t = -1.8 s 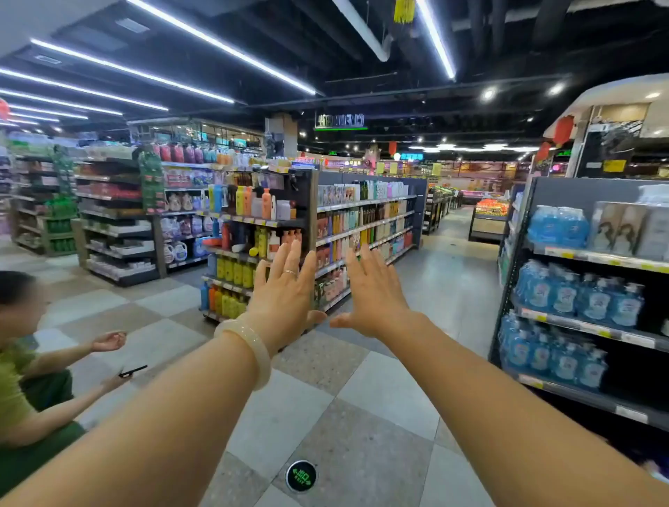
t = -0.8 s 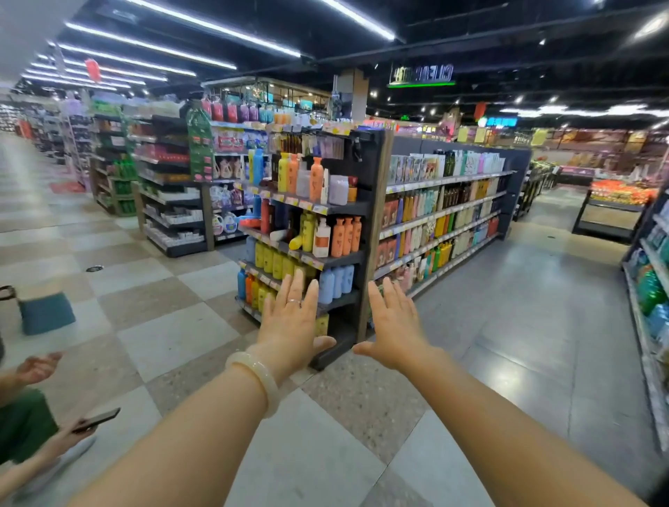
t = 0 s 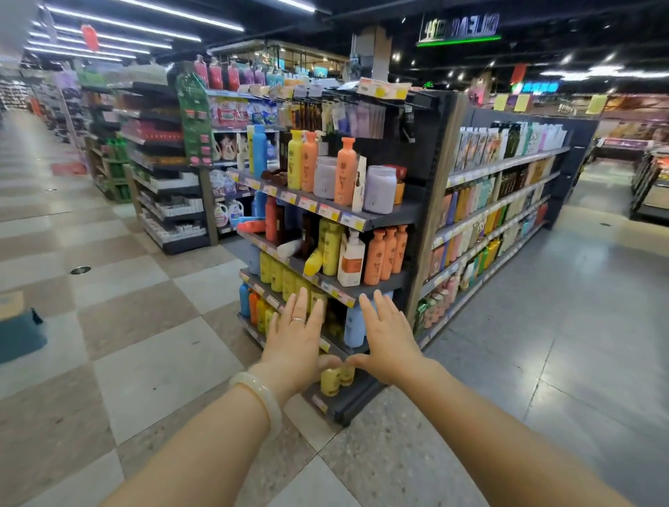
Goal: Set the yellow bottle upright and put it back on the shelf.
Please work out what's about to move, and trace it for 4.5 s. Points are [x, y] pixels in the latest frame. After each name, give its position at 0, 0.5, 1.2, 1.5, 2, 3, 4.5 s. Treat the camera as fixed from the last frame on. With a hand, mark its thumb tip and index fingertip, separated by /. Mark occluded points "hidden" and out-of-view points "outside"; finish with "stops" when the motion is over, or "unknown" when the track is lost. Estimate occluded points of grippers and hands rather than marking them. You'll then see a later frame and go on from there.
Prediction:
yellow bottle with yellow cap: [314, 261] [314, 261] [314, 261] [314, 261] [314, 261] [314, 253] [320, 240]
left hand: [343, 351]/[321, 291] [328, 268]/[318, 235] [343, 230]/[338, 204] [323, 247]/[320, 230] [298, 279]/[310, 258] [309, 262]/[320, 251] [318, 254]/[315, 245]
right hand: [342, 354]/[361, 287] [323, 268]/[342, 235] [349, 220]/[364, 198] [326, 229]/[333, 213] [309, 267]/[324, 260] [307, 251]/[318, 246] [314, 250]/[319, 249]

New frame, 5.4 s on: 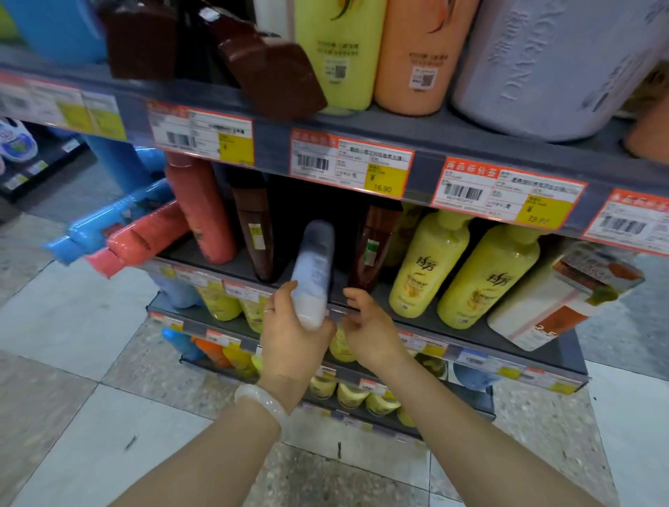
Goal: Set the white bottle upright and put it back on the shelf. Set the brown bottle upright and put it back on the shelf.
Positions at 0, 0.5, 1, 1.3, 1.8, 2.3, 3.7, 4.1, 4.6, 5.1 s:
bluish-white bottle: [313, 274] [307, 258] [321, 239] [310, 232] [300, 229] [283, 232] stops
brown bottle with yellow sticker: [254, 225] [254, 225] [254, 225] [254, 225] [254, 225] [259, 227] [168, 217] [58, 91] outside outside
brown bottle with green sticker: [141, 40] [141, 40] [141, 40] [141, 40] [141, 40] [141, 40] [141, 40] [141, 40] [152, 34] [162, 28]
left hand: [331, 321]/[297, 281] [341, 262]/[270, 208] [313, 300]/[289, 266] [311, 281]/[301, 254] [291, 278]/[278, 262] [287, 263]/[248, 226] [225, 271]/[191, 240] [136, 181]/[91, 134] outside outside
right hand: [341, 316]/[343, 286] [302, 278]/[320, 244] [304, 254]/[336, 234] [296, 251]/[328, 231] [293, 237]/[325, 222] [331, 293]/[360, 282] [202, 286]/[183, 243] [100, 211]/[69, 149] outside outside

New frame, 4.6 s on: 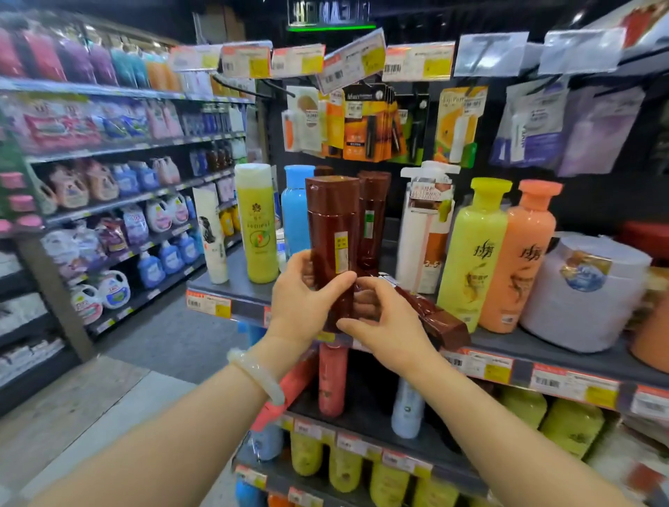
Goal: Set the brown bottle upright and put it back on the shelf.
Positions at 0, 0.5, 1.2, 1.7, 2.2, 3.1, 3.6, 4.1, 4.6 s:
brown bottle with yellow sticker: [333, 246] [343, 227] [343, 238] [335, 243] [335, 243] [335, 243] [336, 244] [340, 242] [340, 240]
brown bottle with green sticker: [361, 288] [366, 289] [367, 296] [365, 292] [387, 239] [387, 234] [373, 240] [372, 236] [381, 218]
left hand: [351, 273]/[329, 255] [357, 249]/[333, 235] [357, 264]/[330, 248] [343, 284]/[327, 276] [384, 285]/[366, 246] [384, 280]/[373, 252] [347, 282]/[318, 261] [345, 276]/[320, 251] [403, 328]/[395, 289]
right hand: [337, 322]/[348, 279] [351, 290]/[361, 245] [359, 325]/[362, 271] [369, 316]/[363, 281] [403, 242]/[382, 226] [366, 251]/[383, 222] [362, 268]/[368, 235] [360, 274]/[373, 241] [416, 347]/[429, 295]

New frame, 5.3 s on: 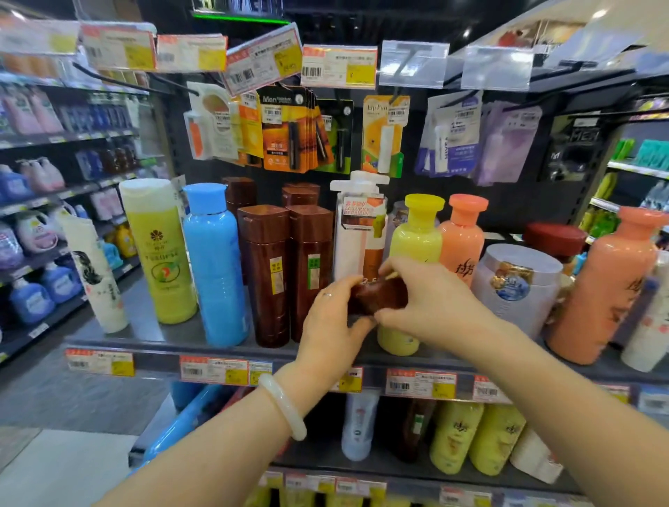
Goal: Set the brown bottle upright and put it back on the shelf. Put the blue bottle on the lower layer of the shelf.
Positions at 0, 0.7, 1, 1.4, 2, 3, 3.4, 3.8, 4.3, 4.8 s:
brown bottle with yellow sticker: [376, 296] [352, 276] [351, 282] [356, 278] stops
blue bottle: [215, 266] [215, 266] [215, 266] [215, 266] [215, 266] [222, 261] [169, 265] [163, 410] [261, 466] [252, 442]
left hand: [374, 313]/[363, 272] [352, 301]/[329, 266] [338, 315]/[327, 292] [283, 289]/[263, 260] [280, 273]/[259, 202] [248, 306]/[208, 270] [223, 312]/[180, 281] [206, 467]/[174, 419] outside/[256, 474] [204, 485]/[192, 442]
right hand: [369, 309]/[371, 271] [335, 221]/[355, 207] [327, 214]/[356, 204] [308, 200]/[318, 204] [312, 227]/[296, 205] [243, 344]/[238, 324] [205, 322]/[214, 281] [129, 473]/[154, 386] [235, 499]/[260, 442] [228, 468]/[258, 419]

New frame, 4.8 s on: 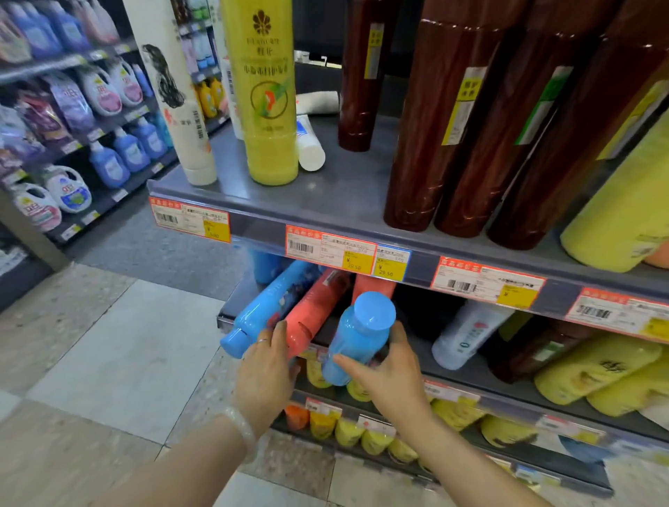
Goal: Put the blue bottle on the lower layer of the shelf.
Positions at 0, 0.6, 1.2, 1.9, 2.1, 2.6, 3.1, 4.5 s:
blue bottle: [359, 337] [365, 334] [371, 327] [366, 323] [368, 324] [352, 340] [280, 322] [275, 288]
coral pink bottle: [316, 309] [310, 293] [326, 299] [323, 298] [323, 299] [317, 297] stops
blue bottle: [269, 307] [269, 307] [269, 307] [269, 307] [269, 307] [262, 301] [141, 280] [131, 245]
left hand: [296, 362]/[283, 320] [324, 284]/[294, 262] [345, 298]/[321, 258] [346, 308]/[312, 277] [336, 323]/[314, 286] [274, 322]/[238, 293] [225, 322]/[210, 294] [251, 265]/[250, 244]
right hand: [333, 358]/[365, 314] [339, 354]/[372, 311] [350, 341]/[378, 305] [342, 338]/[372, 301] [344, 338]/[374, 302] [327, 360]/[357, 316] [260, 335]/[293, 299] [257, 284]/[296, 276]

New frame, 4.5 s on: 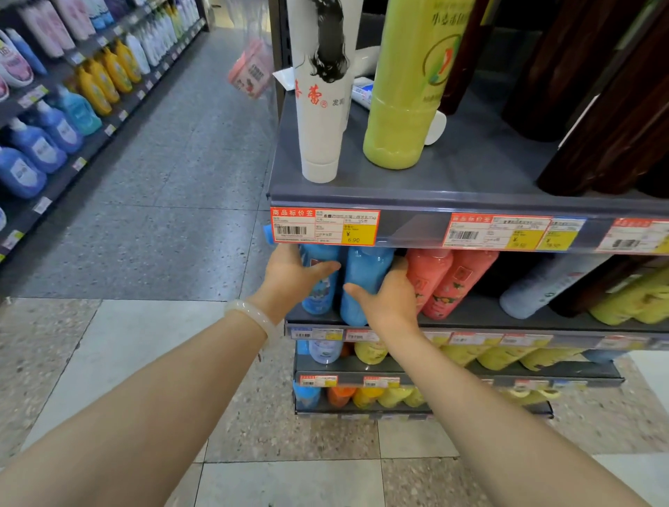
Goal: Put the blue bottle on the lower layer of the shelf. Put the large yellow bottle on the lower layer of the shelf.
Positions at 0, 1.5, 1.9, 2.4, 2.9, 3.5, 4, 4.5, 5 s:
large yellow bottle with white cap: [416, 68] [416, 68] [416, 68] [416, 68] [416, 68] [416, 68] [416, 68] [427, 23] outside
left hand: [338, 262]/[324, 239] [334, 265]/[319, 239] [334, 265]/[318, 232] [328, 277]/[313, 241] [329, 275]/[313, 240] [330, 274]/[314, 245] [220, 133]/[219, 125] [353, 133]/[322, 105] [592, 154]/[499, 85]
right hand: [346, 282]/[382, 264] [369, 247]/[375, 242] [340, 289]/[376, 256] [336, 304]/[365, 274] [333, 301]/[367, 285] [341, 301]/[379, 290] [436, 136]/[483, 85] [376, 106]/[432, 43] [523, 163]/[635, 37]

